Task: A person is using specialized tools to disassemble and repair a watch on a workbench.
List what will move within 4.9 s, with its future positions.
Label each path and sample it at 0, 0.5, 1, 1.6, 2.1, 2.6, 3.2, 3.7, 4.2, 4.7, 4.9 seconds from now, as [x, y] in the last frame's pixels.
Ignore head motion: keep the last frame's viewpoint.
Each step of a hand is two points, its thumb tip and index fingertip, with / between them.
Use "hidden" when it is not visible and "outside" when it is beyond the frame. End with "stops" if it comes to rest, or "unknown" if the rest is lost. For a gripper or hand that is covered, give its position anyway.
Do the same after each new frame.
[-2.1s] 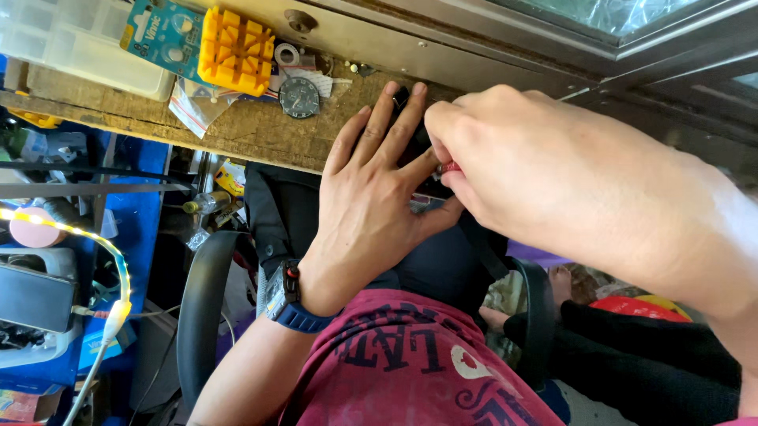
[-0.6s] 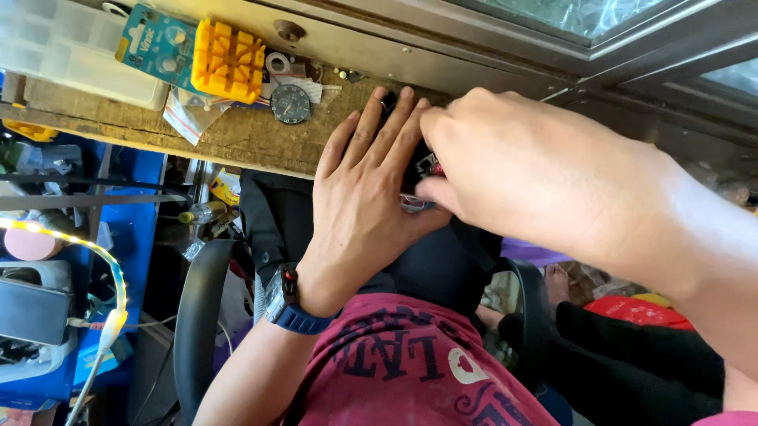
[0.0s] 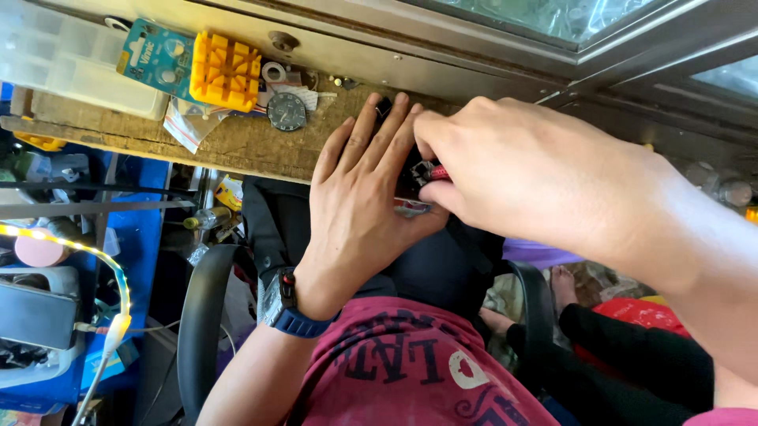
red precision screwdriver: [437, 173] [532, 137] [524, 149] [506, 153] [473, 152] [471, 153] [473, 154] [470, 156] [548, 181] [519, 184] [509, 185]
round silver watch case back: hidden [474, 144] [473, 145] [452, 161] [427, 171] [425, 174] [420, 173] [418, 168] [434, 171] stops
left hand: [438, 194]/[423, 108] [454, 194]/[423, 101] [455, 195]/[423, 101] [455, 198]/[418, 102] [453, 197]/[419, 105] [451, 197]/[439, 118] [449, 194]/[428, 105] [444, 212]/[428, 185] [410, 204]/[432, 181] stops
right hand: [430, 196]/[461, 167] [503, 146]/[521, 111] [468, 160]/[486, 132] [467, 157]/[469, 149] [440, 162]/[438, 159] [438, 166]/[437, 161] [430, 171]/[441, 157] [427, 166]/[436, 160] [509, 180]/[506, 168] [479, 179]/[483, 175] [479, 180]/[492, 175]

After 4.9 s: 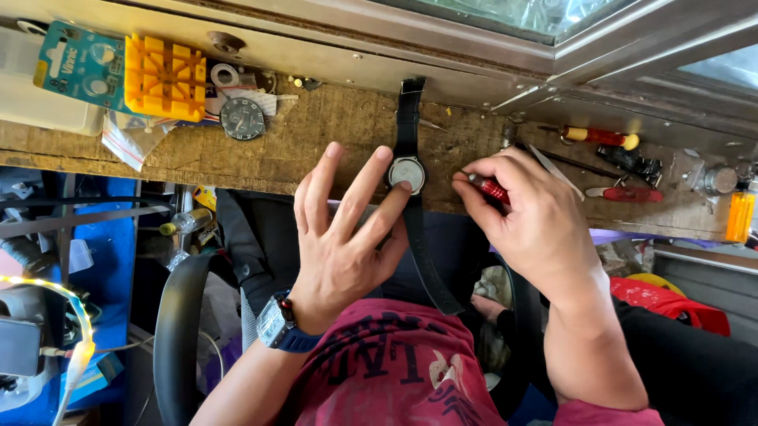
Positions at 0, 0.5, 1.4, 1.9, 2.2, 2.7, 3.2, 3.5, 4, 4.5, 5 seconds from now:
red precision screwdriver: [489, 187] [459, 164] [443, 161] [441, 162] [446, 164] [465, 155] [473, 145] [470, 145] [466, 143] [458, 142] [453, 154]
right hand: [457, 183]/[471, 176] [429, 158]/[433, 151] [413, 156]/[421, 152] [411, 159]/[416, 156] [414, 162]/[415, 156] [434, 150]/[435, 140] [438, 135]/[442, 137] [435, 136]/[443, 137] [431, 134]/[438, 131] [428, 139]/[441, 133] [426, 154]/[432, 146]

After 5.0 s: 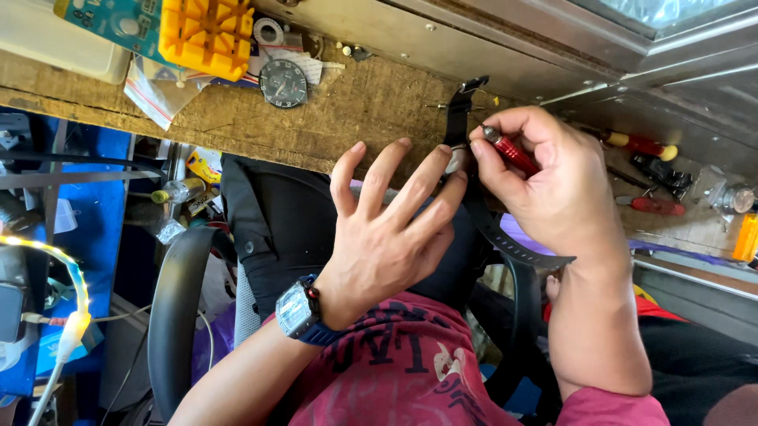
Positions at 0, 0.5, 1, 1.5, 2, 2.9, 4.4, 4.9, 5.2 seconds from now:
right hand: [477, 143]/[484, 136] [471, 142]/[480, 139] [468, 148]/[469, 140] [471, 144]/[472, 139] [473, 141]/[470, 138] [476, 144]/[480, 147] [471, 143]/[473, 144] [476, 140]/[474, 134] [476, 149]/[480, 138]

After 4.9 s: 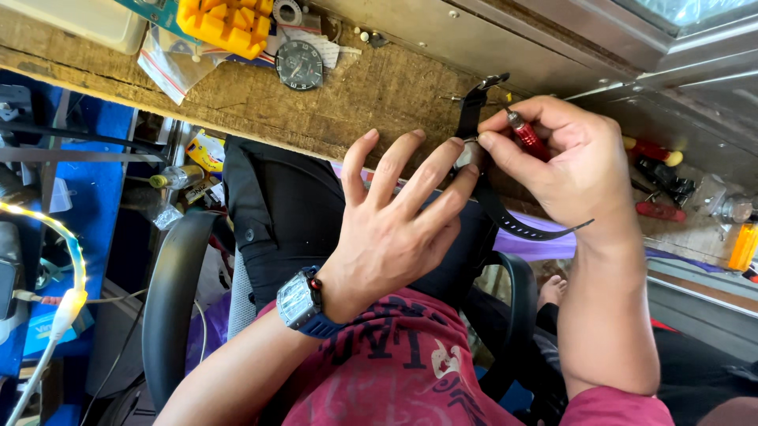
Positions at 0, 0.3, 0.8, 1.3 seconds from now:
red precision screwdriver: [526, 134] [527, 141] [516, 148] [515, 136]

